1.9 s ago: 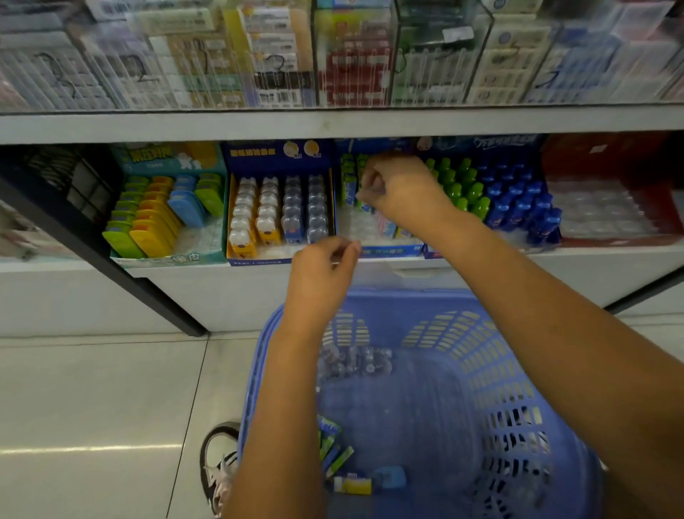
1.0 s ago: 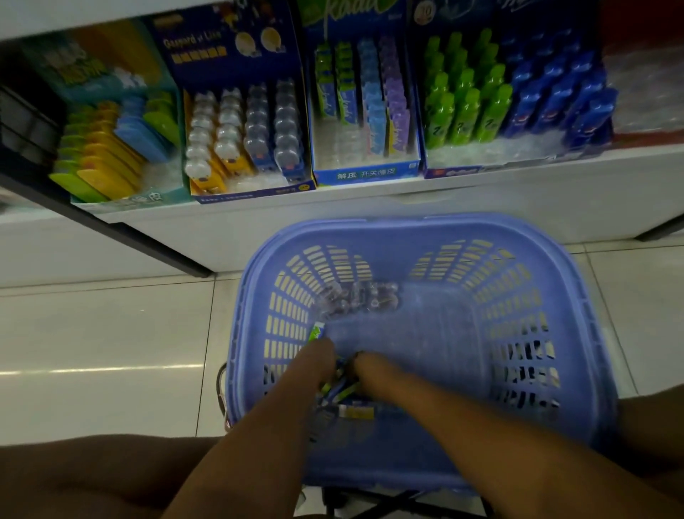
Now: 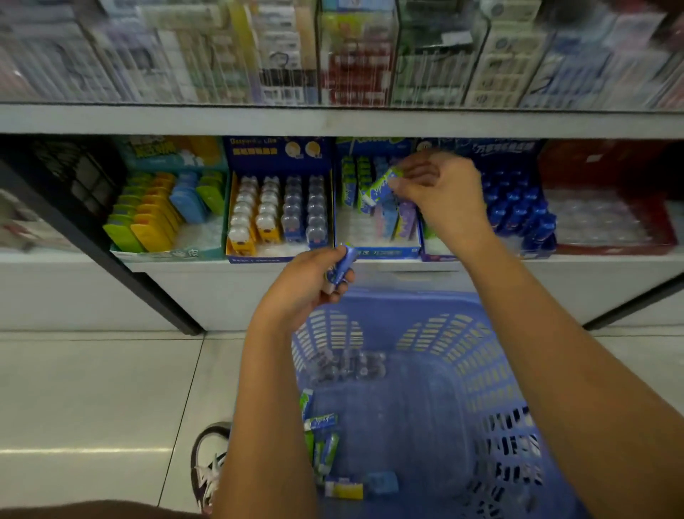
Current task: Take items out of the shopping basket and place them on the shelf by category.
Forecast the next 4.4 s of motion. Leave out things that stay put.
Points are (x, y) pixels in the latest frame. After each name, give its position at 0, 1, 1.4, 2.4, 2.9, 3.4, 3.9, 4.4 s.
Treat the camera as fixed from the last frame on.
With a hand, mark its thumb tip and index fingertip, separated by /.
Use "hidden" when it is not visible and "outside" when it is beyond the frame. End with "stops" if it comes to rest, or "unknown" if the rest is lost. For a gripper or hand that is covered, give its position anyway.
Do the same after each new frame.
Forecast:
green and blue eraser: (381, 188) (357, 197) (349, 200) (349, 200) (349, 200) (349, 200) (349, 200) hidden
green and blue eraser: (341, 268) (351, 241) (363, 230) (365, 205) (360, 203) (360, 203) (360, 203) hidden
green and blue eraser: hidden hidden hidden hidden hidden hidden (388, 305) (356, 196)
green and blue eraser: (321, 422) (321, 422) (321, 422) (321, 422) (340, 395) (357, 372) (371, 352) (338, 259)
left hand: (343, 248)/(356, 260) (341, 228)/(341, 223) (363, 219)/(356, 214) (363, 240)/(365, 247) unknown
right hand: (391, 181)/(396, 171) (350, 216)/(334, 202) (363, 215)/(353, 204) (368, 202)/(376, 200) unknown

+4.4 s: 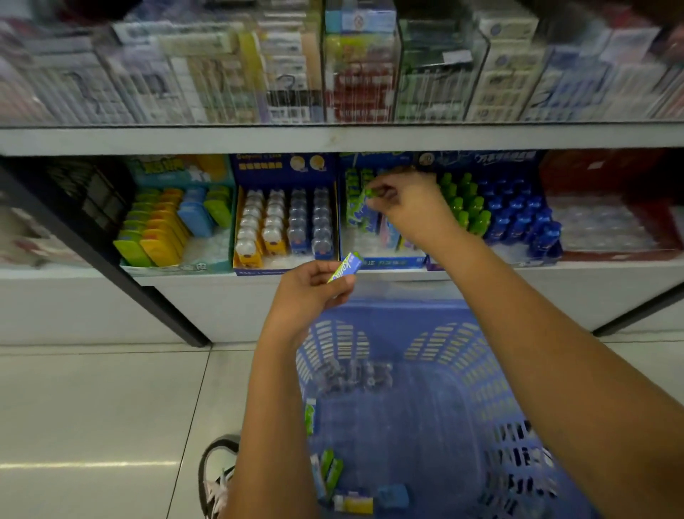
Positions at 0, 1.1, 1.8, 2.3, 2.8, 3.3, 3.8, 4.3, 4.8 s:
green and blue eraser: (344, 270) (358, 231) (370, 223) (368, 223) (368, 223) (368, 223) (368, 223) hidden hidden
green and blue eraser: (333, 475) (333, 475) (333, 475) (333, 475) (333, 477) (389, 413) (405, 318) (358, 216) (353, 226)
green and blue eraser: (326, 463) (326, 463) (326, 463) (326, 463) (357, 428) (383, 399) (394, 299) (341, 253) (333, 245)
green and blue eraser: (310, 416) (310, 416) (310, 416) (310, 416) (325, 395) (343, 371) (364, 341) (326, 309) (323, 300)
left hand: (351, 279)/(348, 269) (369, 241)/(354, 228) (380, 277)/(366, 244) (330, 387)/(323, 387) (313, 405)/(309, 404) (342, 407)/(336, 417) (397, 308)/(393, 324) (340, 262)/(353, 271) (332, 256)/(345, 260)
right hand: (370, 200)/(366, 188) (361, 223)/(361, 210) (371, 216)/(371, 208) (371, 404)/(362, 389) (336, 463)/(326, 450) (393, 411)/(387, 390) (407, 307)/(411, 286) (362, 210)/(359, 196) (351, 224)/(355, 211)

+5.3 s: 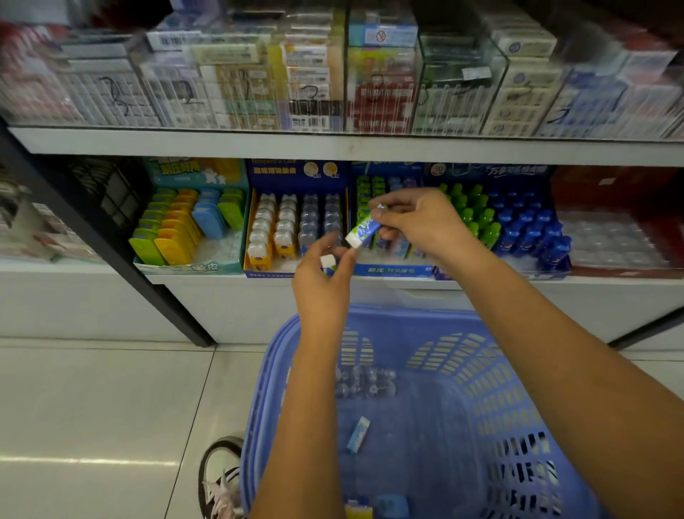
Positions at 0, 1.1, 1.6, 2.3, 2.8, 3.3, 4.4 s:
green and blue eraser: (363, 229) (370, 241) stops
green and blue eraser: (328, 263) (344, 260) (383, 240) stops
light blue eraser: (358, 434) (358, 434) (358, 434) (358, 434) (358, 434) (357, 438) (405, 306)
yellow and purple eraser: (358, 513) (358, 513) (358, 513) (358, 513) (358, 513) (350, 516) (376, 304)
left hand: (346, 247)/(337, 232) (324, 228)/(346, 218) (382, 279)/(369, 249) (388, 276)/(393, 274) (357, 518)/(345, 493) (347, 517)/(340, 486) (379, 293)/(396, 304)
right hand: (373, 213)/(370, 207) (349, 265)/(348, 270) (387, 231)/(383, 219) (385, 246)/(385, 225) (401, 493)/(398, 483) (362, 434)/(355, 426) (406, 314)/(411, 295)

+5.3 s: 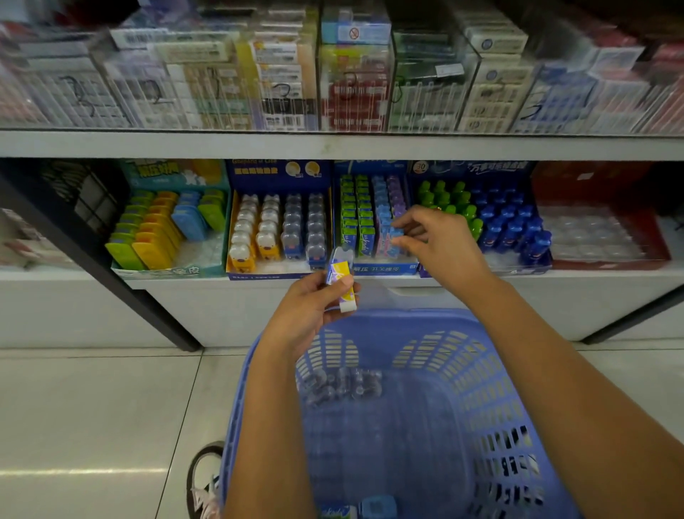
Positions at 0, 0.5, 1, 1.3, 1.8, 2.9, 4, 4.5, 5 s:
yellow and purple eraser: (343, 286) (337, 267) (374, 252) (398, 250) (429, 228) hidden hidden (407, 248) (407, 248)
dark blue eraser with clear cap: (340, 260) (328, 246) (361, 244) (365, 237) (362, 239) (338, 244) (293, 255) stops
light blue rounded case: (378, 507) (378, 507) (378, 507) (378, 507) (378, 507) (378, 507) (378, 507) (378, 507) (374, 467)
left hand: (348, 278)/(355, 273) (340, 258)/(346, 256) (383, 267)/(379, 252) (367, 247)/(380, 256) (364, 250)/(374, 256) (340, 259)/(328, 228) (282, 279)/(279, 260) (317, 495)/(319, 483) (336, 504)/(333, 483)
right hand: (393, 239)/(392, 226) (388, 241)/(389, 232) (365, 257)/(374, 242) (400, 237)/(404, 231) (443, 226)/(431, 224) (339, 217)/(341, 229) (286, 252)/(285, 238) (382, 486)/(378, 469) (382, 475)/(379, 453)

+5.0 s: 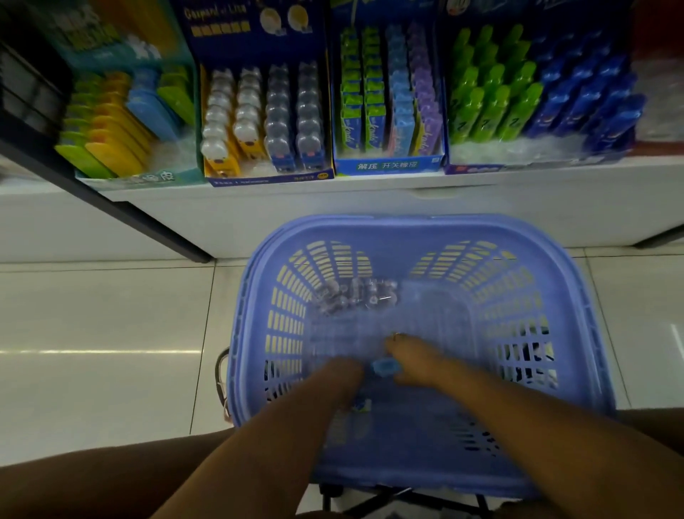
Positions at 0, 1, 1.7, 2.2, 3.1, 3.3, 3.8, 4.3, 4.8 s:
light blue rounded case: (386, 367) (239, 81) (150, 127) stops
green and blue eraser: (361, 405) (189, 164) (128, 189) (147, 161) (354, 130) (353, 134) stops
small clear bottle: (387, 292) (387, 292) (387, 292) (387, 292) (387, 292) (387, 292) (385, 290) (384, 294) (615, 130)
small clear bottle: hidden hidden hidden hidden hidden hidden hidden (350, 325) (498, 185)
left hand: (350, 396)/(347, 379) (202, 176)/(205, 181) (140, 198)/(148, 201) (166, 174)/(167, 170) (352, 183)/(338, 142) (352, 184)/(339, 141) (338, 299)/(350, 296) (336, 320)/(331, 321) (502, 207)/(505, 196)
right hand: (394, 374)/(392, 355) (251, 72)/(253, 47) (142, 113)/(150, 115) (185, 148)/(171, 133) (349, 115)/(348, 102) (347, 128)/(346, 117) (384, 289)/(379, 279) (383, 306)/(382, 287) (644, 102)/(624, 84)

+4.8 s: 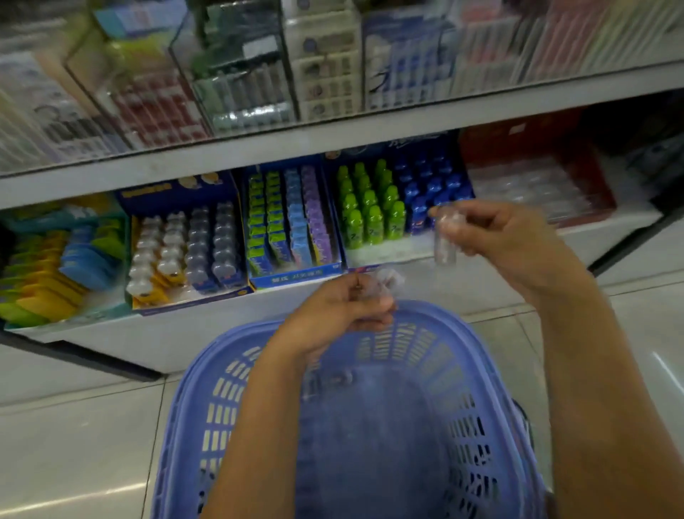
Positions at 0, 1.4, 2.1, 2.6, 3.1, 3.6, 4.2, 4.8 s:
small clear bottle: (447, 238) (476, 164) stops
small clear bottle: (381, 286) (472, 201) (502, 153) (508, 151) (503, 156) stops
left hand: (388, 303)/(388, 294) (483, 218)/(479, 176) (489, 260)/(507, 210) (495, 260)/(508, 208) (495, 261)/(504, 208) (496, 265)/(503, 213) (303, 394)/(296, 389) (324, 390)/(330, 394)
right hand: (442, 226)/(433, 212) (496, 209)/(470, 205) (490, 156)/(502, 143) (492, 154)/(505, 148) (498, 156)/(509, 150) (495, 153)/(502, 147) (346, 382)/(341, 367) (333, 392)/(326, 374)

